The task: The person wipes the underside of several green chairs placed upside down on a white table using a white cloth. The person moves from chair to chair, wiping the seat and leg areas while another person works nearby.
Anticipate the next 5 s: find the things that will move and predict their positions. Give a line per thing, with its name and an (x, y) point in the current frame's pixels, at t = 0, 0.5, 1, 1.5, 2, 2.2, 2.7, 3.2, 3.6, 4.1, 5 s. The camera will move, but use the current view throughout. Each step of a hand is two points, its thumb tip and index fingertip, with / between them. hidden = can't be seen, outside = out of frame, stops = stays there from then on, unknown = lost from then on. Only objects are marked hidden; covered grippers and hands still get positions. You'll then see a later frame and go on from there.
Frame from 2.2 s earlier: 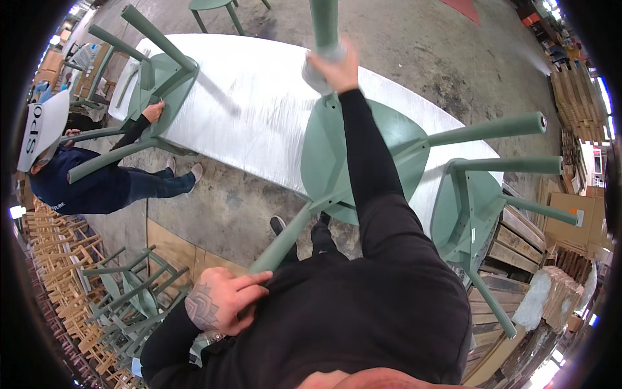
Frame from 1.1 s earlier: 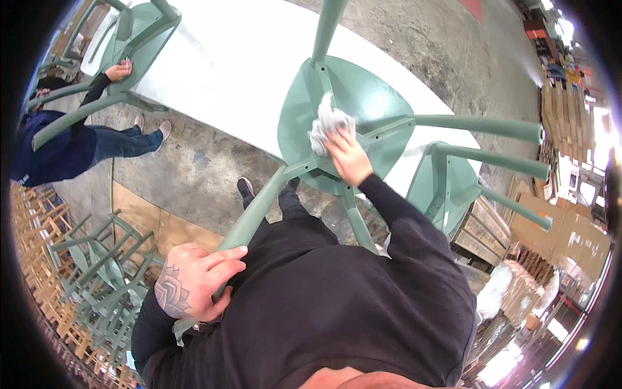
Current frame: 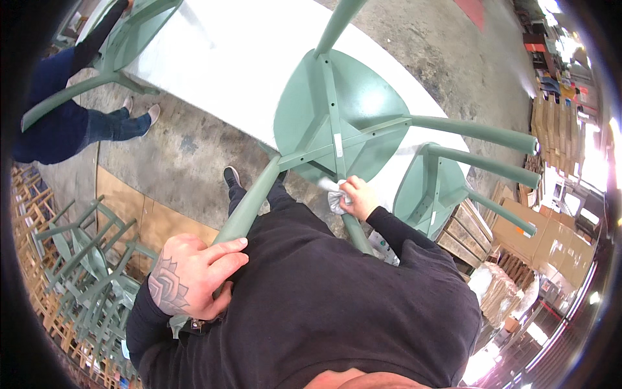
white cloth: (336, 197) (337, 133) (331, 135) (331, 144) (287, 164) (321, 143) (302, 156) (327, 179) (331, 75) (332, 90) (290, 106)
left hand: (218, 287)/(236, 262) (213, 282)/(231, 260) (209, 284)/(231, 263) (216, 281)/(233, 260) (212, 281)/(233, 259) (211, 279)/(229, 256) (213, 282)/(232, 257) (218, 278)/(236, 258) (209, 282)/(229, 260) (220, 281)/(239, 255) (224, 285)/(246, 253)
right hand: (342, 196)/(342, 183) (328, 145)/(341, 136) (331, 140)/(340, 134) (329, 144)/(338, 138) (290, 163)/(297, 156) (328, 147)/(331, 141) (309, 153)/(315, 145) (330, 194)/(325, 183) (342, 61)/(352, 58) (334, 98)/(338, 81) (297, 121)/(293, 111)

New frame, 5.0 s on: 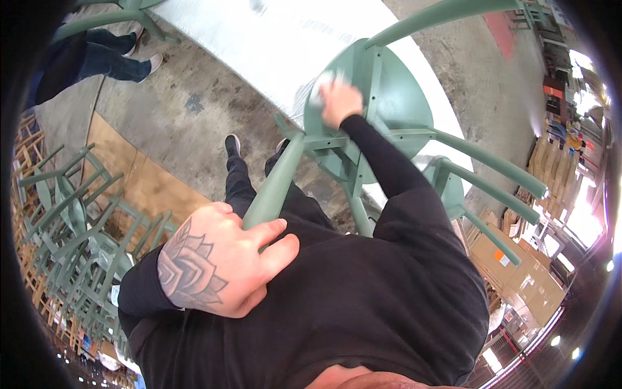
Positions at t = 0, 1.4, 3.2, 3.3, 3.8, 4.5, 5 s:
white cloth: (325, 88) (359, 59) (312, 117) (337, 123) (376, 146) (330, 169) (338, 161)
left hand: (250, 276)/(286, 245) (246, 283)/(285, 246) (243, 261)/(271, 243) (242, 256)/(272, 243) (227, 248)/(255, 232) (240, 252)/(266, 240) (233, 242)/(256, 229)
right hand: (329, 104)/(327, 93) (357, 62)/(355, 62) (313, 121)/(313, 114) (356, 132)/(365, 123) (373, 144)/(372, 152) (348, 173)/(336, 169) (350, 168)/(341, 167)

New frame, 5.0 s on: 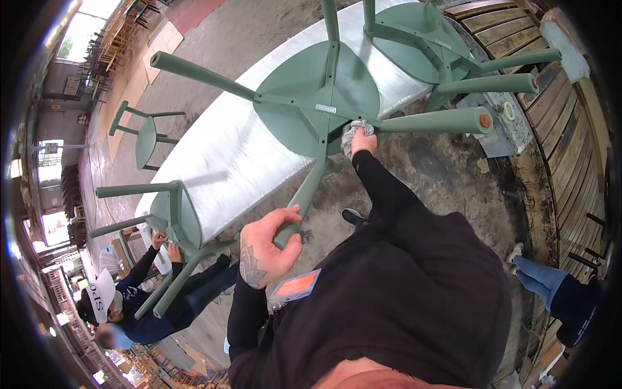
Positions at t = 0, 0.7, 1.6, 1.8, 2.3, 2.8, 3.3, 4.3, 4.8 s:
white cloth: (355, 135) (322, 138) (319, 103) (295, 76) (265, 86) (301, 96) (314, 57) (283, 84) (295, 94)
left hand: (294, 238)/(295, 220) (296, 243)/(296, 223) (304, 244)/(299, 225) (301, 236)/(298, 220) (293, 246)/(296, 227) (295, 246)/(297, 226) (295, 245)/(295, 227) (295, 243)/(293, 223) (265, 212)/(282, 209)
right hand: (360, 125)/(363, 133) (313, 128)/(317, 127) (307, 103)/(314, 97) (302, 73)/(294, 66) (271, 86)/(263, 84) (309, 95)/(299, 96) (315, 48)/(316, 44) (287, 78)/(282, 80) (302, 91)/(293, 96)

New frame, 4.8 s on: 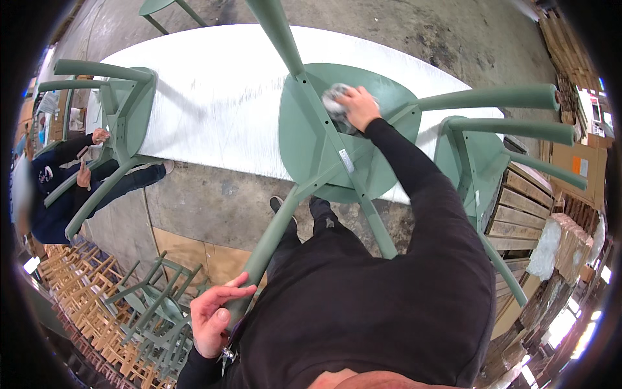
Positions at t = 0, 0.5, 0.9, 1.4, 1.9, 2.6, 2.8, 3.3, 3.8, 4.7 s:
white cloth: (337, 103) (346, 119) (318, 69) (377, 89) (397, 87) (337, 118) (388, 112) (405, 124) (408, 123) (411, 139)
left hand: (232, 314)/(243, 292) (235, 300)/(237, 284) (232, 302)/(231, 285) (238, 305)/(235, 281) (231, 302)/(229, 279) (223, 294)/(223, 275) (221, 292)/(222, 272) (212, 287)/(213, 273) (214, 287)/(218, 276) (221, 294)/(224, 275)
right hand: (346, 107)/(334, 101) (358, 127)/(342, 123) (318, 73)/(308, 65) (381, 93)/(386, 86) (406, 82)/(410, 78) (350, 120)/(351, 109) (394, 117)/(407, 104) (397, 132)/(412, 118) (404, 124)/(414, 117) (412, 149)/(415, 129)

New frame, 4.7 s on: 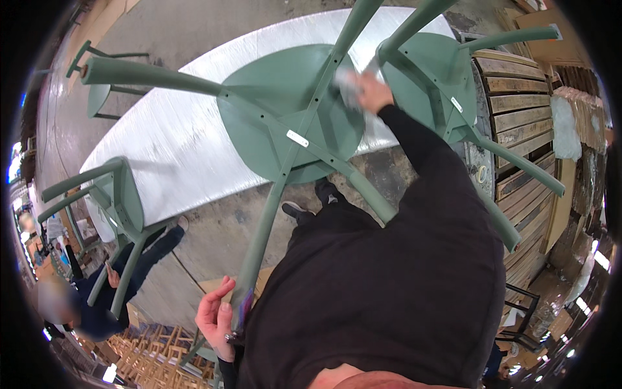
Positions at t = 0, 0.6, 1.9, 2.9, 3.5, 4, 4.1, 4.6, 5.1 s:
white cloth: (350, 87) (346, 91) (242, 181) (215, 102) (261, 139) (265, 145) (240, 109) (230, 107) (260, 124)
left hand: (225, 304)/(225, 288) (225, 304)/(225, 288) (254, 289)/(254, 276) (227, 105)/(218, 99) (253, 147)/(259, 131) (266, 157)/(272, 139) (252, 123)/(251, 114) (240, 118)/(235, 103) (266, 138)/(268, 125)
right hand: (357, 95)/(347, 75) (351, 97)/(346, 77) (232, 177)/(223, 161) (303, 138)/(317, 108) (303, 155)/(317, 111) (307, 158)/(323, 115) (304, 154)/(318, 112) (306, 157)/(321, 115) (307, 158)/(324, 115)

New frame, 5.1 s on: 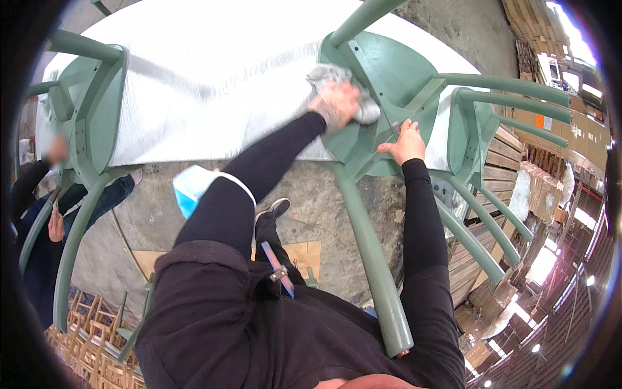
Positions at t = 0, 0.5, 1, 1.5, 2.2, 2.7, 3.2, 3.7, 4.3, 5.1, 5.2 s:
white cloth: (343, 91) (338, 89) (332, 67) (314, 153) (295, 184) (312, 145) (452, 227) (350, 188) (394, 194) (379, 115) (361, 92)
left hand: (344, 109)/(350, 97) (350, 124)/(355, 114) (338, 97)/(355, 79) (300, 164)/(321, 150) (288, 209)/(291, 199) (315, 169)/(310, 147) (395, 338)/(420, 333) (394, 331)/(405, 331) (391, 330)/(432, 323) (397, 323)/(412, 291) (390, 324)/(408, 290)
right hand: (378, 149)/(410, 118) (376, 147)/(407, 116) (375, 142)/(407, 113) (375, 150)/(405, 123) (372, 143)/(404, 117) (361, 154)/(364, 97) (500, 232)/(481, 196) (366, 189)/(357, 178) (417, 187)/(406, 176) (376, 124)/(372, 104) (364, 104)/(360, 79)

